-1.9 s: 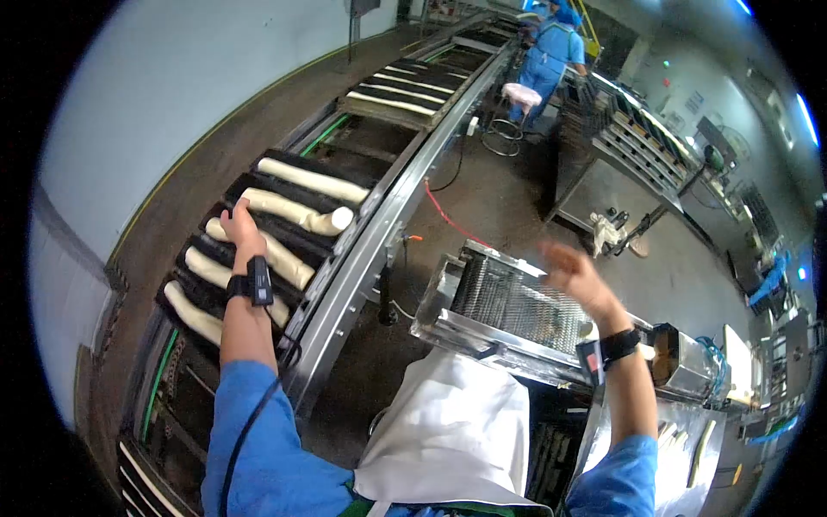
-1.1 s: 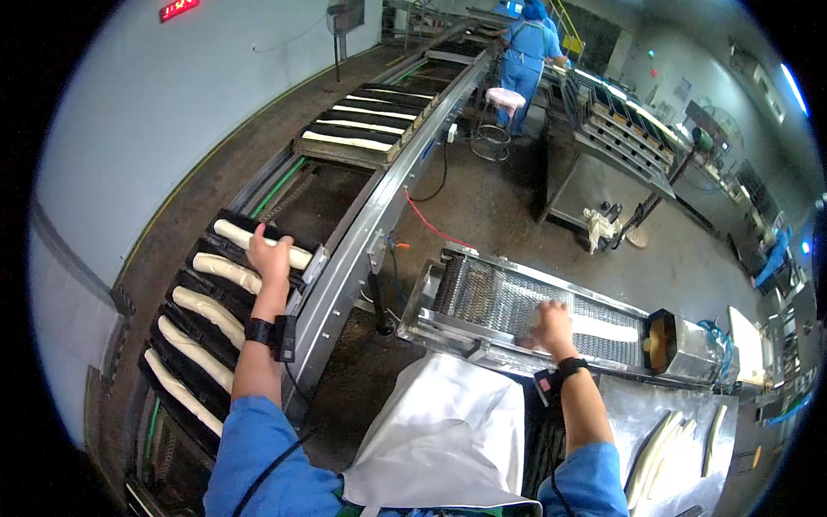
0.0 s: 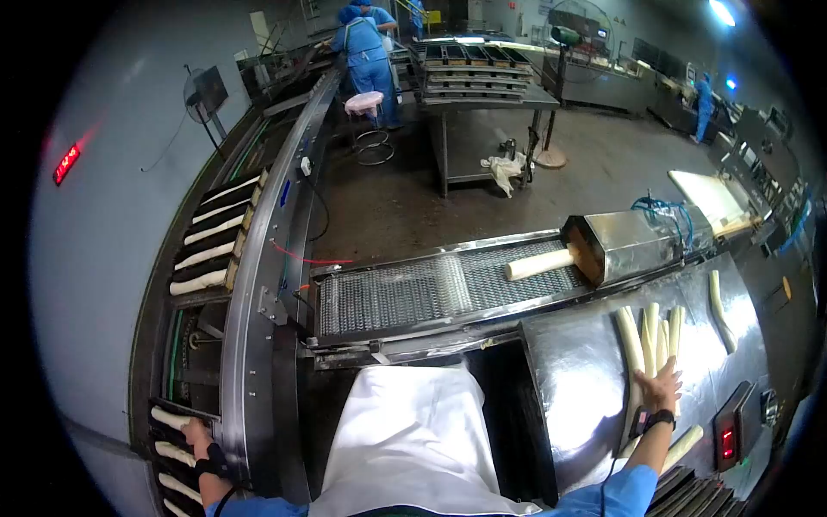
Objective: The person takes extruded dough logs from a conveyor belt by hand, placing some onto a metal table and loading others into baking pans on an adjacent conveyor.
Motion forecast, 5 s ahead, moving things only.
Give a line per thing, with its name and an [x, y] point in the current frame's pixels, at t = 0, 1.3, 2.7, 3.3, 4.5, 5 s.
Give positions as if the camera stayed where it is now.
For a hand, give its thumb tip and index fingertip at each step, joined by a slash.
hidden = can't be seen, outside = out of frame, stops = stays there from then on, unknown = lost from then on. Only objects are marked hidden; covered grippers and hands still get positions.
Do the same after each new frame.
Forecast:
pale dough log: [633, 362] [609, 377] stops
pale dough log: [539, 265] [496, 263] [586, 361] [612, 387] [597, 369] [597, 369]
pale dough log: hidden hidden [573, 268] [573, 268] [465, 289] [430, 298]
left hand: [190, 419]/[185, 422] [447, 287]/[448, 261] [581, 346]/[582, 367] [479, 308]/[480, 292] [411, 318]/[408, 294] [390, 326]/[385, 300]
right hand: [635, 377]/[676, 356] [573, 443]/[619, 412] [546, 382]/[576, 352] [592, 447]/[635, 428] [589, 446]/[630, 416] [582, 409]/[613, 373]

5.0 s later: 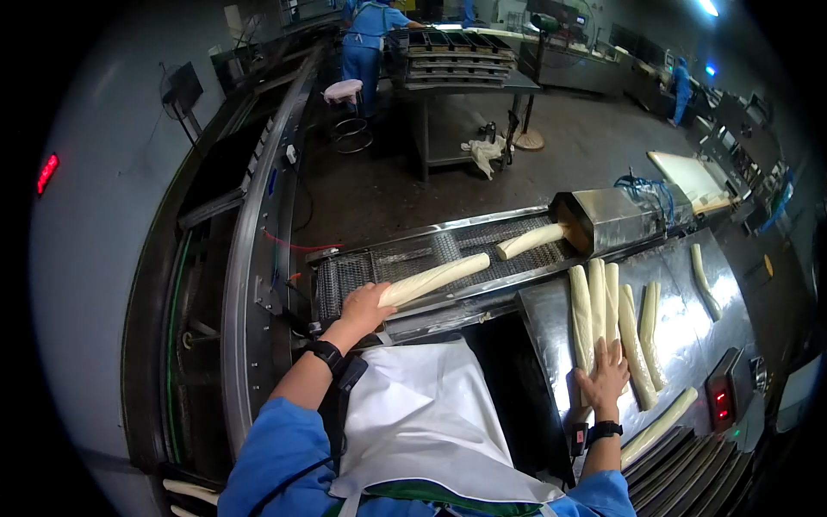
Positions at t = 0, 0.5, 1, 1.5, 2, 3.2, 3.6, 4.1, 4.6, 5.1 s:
pale dough log: [433, 279] [330, 241] [178, 244] [167, 280] [154, 308] [115, 385] [115, 385] [115, 385] [115, 385] hidden
bunch of dough logs: hidden [595, 324] [563, 321] [271, 166] [177, 252] [168, 323] hidden hidden hidden hidden
pale dough log: [530, 240] [530, 240] [530, 240] [530, 240] [530, 240] [530, 240] [530, 240] [530, 240] [530, 240] [186, 384]
pale dough log: hidden hidden hidden hidden [174, 242] [168, 307] [172, 312] [154, 341] [178, 372] [184, 421]
pale dough log: hidden hidden hidden hidden hidden hidden [455, 253] [450, 254] [432, 261] [583, 315]
left hand: [393, 309]/[386, 286] [306, 228]/[322, 232] [191, 213]/[204, 211] [260, 327]/[254, 305] [183, 285]/[175, 287] [212, 297]/[193, 279] [160, 301]/[169, 306] [184, 344]/[166, 330] [159, 373]/[149, 373] [172, 384]/[157, 379]
right hand: [577, 375]/[603, 339] [571, 394]/[590, 370] [557, 355]/[557, 349] [303, 105]/[303, 101] [315, 273]/[312, 262] [203, 217]/[212, 185] [410, 269]/[407, 261] [405, 284]/[397, 262] [388, 289]/[383, 271] [615, 362]/[622, 363]

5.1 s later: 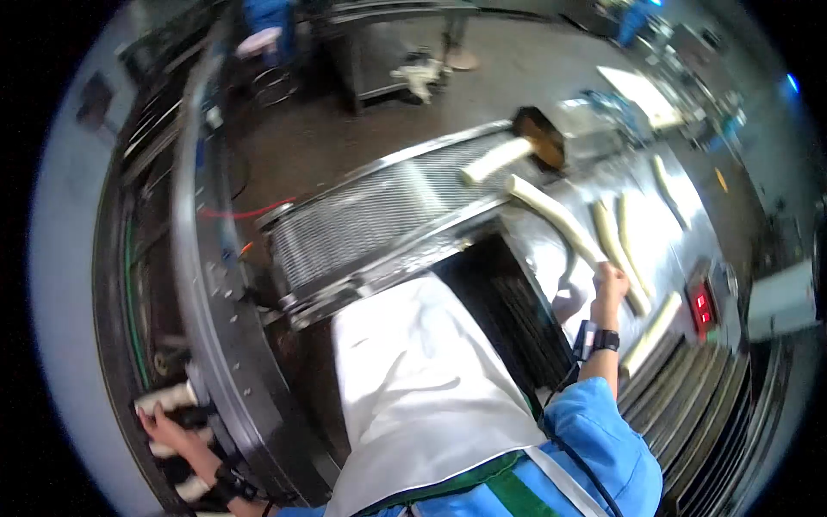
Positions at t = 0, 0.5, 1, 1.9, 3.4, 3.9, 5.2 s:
pale dough log: [558, 220] [607, 246] stops
pale dough log: [651, 333] [665, 314] [670, 273] [628, 240] stops
pale dough log: [498, 160] [498, 160] [498, 160] [419, 185] [327, 250] [533, 204] [581, 242]
pale dough log: hidden hidden hidden [523, 154] [523, 154] hidden [359, 205]
left hand: [153, 404]/[137, 405] [209, 291]/[196, 269] [190, 309]/[178, 290] [387, 226]/[376, 204] [325, 277]/[329, 282] [518, 149]/[533, 159] [309, 252]/[300, 230]
right hand: [601, 262]/[607, 263] [647, 324]/[654, 332] [655, 276]/[660, 277] [568, 270]/[599, 246] [556, 251]/[582, 232] [566, 265]/[573, 251] [582, 291]/[602, 269]

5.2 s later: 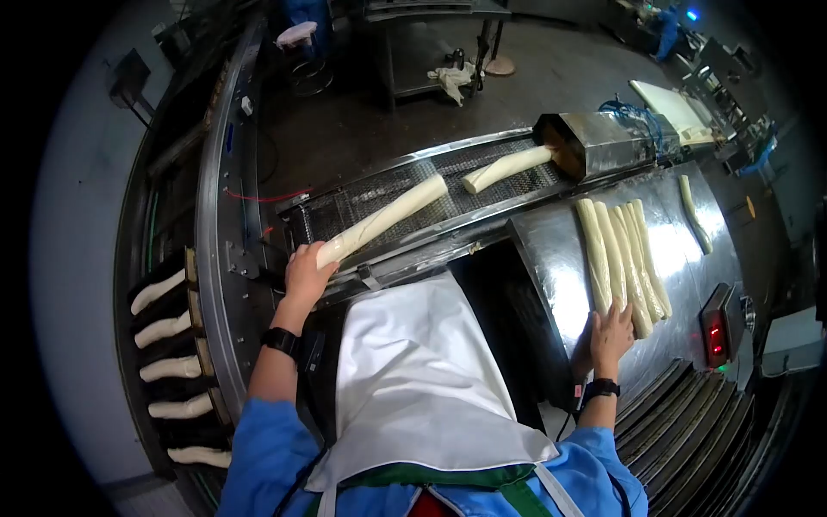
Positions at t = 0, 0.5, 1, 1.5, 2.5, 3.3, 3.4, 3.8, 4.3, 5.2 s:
pale dough log: [384, 220] [474, 262] [601, 276] [602, 272] hidden hidden hidden hidden hidden hidden
pale dough log: [508, 168] [508, 168] [453, 173] [433, 178] [383, 243] [152, 400] [157, 405] [170, 422] [188, 449] [196, 490]
bunch of dough logs: hidden hidden hidden hidden [598, 270] [535, 312] [462, 331] [131, 296] [162, 376] [180, 413]
pale dough log: hidden hidden hidden [489, 160] [489, 160] [489, 160] [489, 160] [489, 160] [414, 211] [156, 346]
left hand: [334, 266]/[325, 244] [481, 291]/[483, 275] [471, 221]/[470, 183] [420, 220]/[417, 191] [357, 303]/[341, 297] [144, 372]/[152, 372] [151, 374]/[156, 385] [174, 389]/[170, 408] [195, 422]/[188, 432] [189, 444]/[189, 450]
right hand: [595, 315]/[616, 296] [503, 295]/[531, 256] [606, 334]/[636, 323] [598, 321]/[630, 314] [583, 340]/[599, 313] [536, 290]/[527, 276] [512, 278]/[500, 233] [55, 323]/[63, 280] [357, 271]/[347, 254] [345, 226]/[315, 180]

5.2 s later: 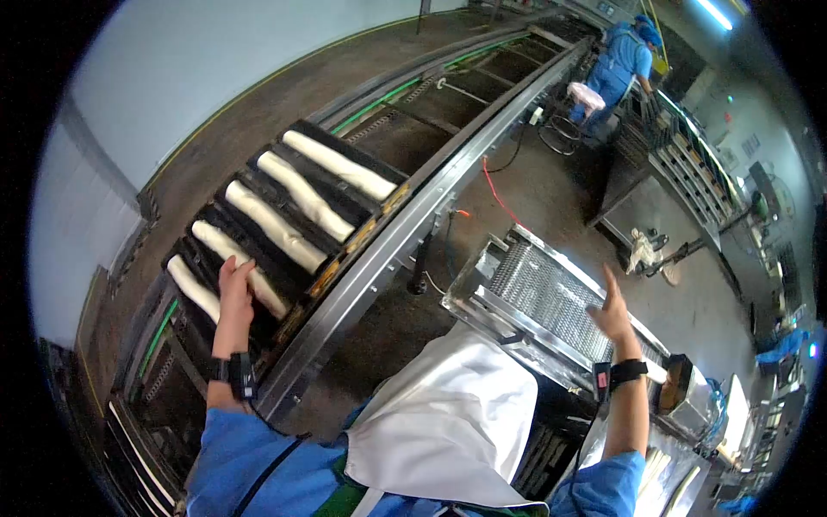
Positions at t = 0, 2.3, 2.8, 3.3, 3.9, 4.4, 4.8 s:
pale dough log: hidden [643, 375] hidden hidden [611, 484] stops

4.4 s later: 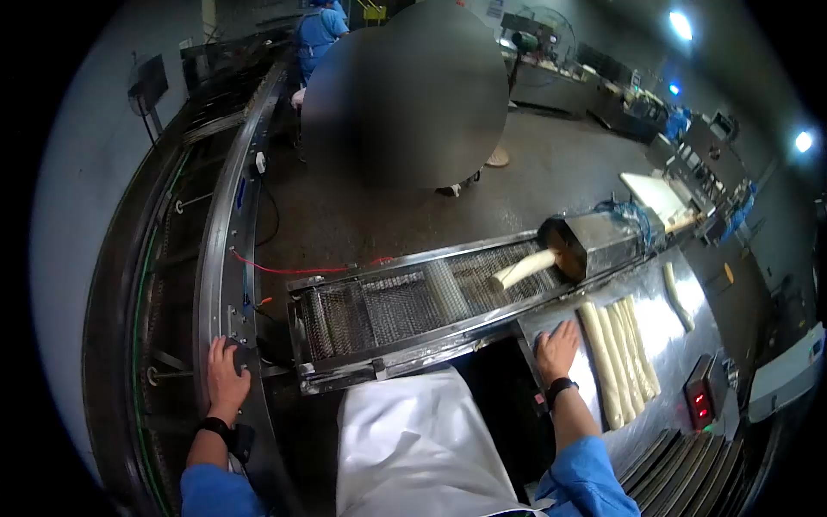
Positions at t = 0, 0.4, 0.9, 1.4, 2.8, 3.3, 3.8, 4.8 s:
pale dough log: [523, 269] [523, 269] [510, 270] [582, 356] [600, 363] [602, 353] stops
pale dough log: hidden hidden hidden [574, 273] [574, 273] [552, 280] [534, 284] [594, 353]
right hand: [547, 332]/[569, 322] [501, 298]/[521, 277] [475, 310]/[475, 291] [602, 397]/[609, 387] [579, 360]/[590, 343] unknown

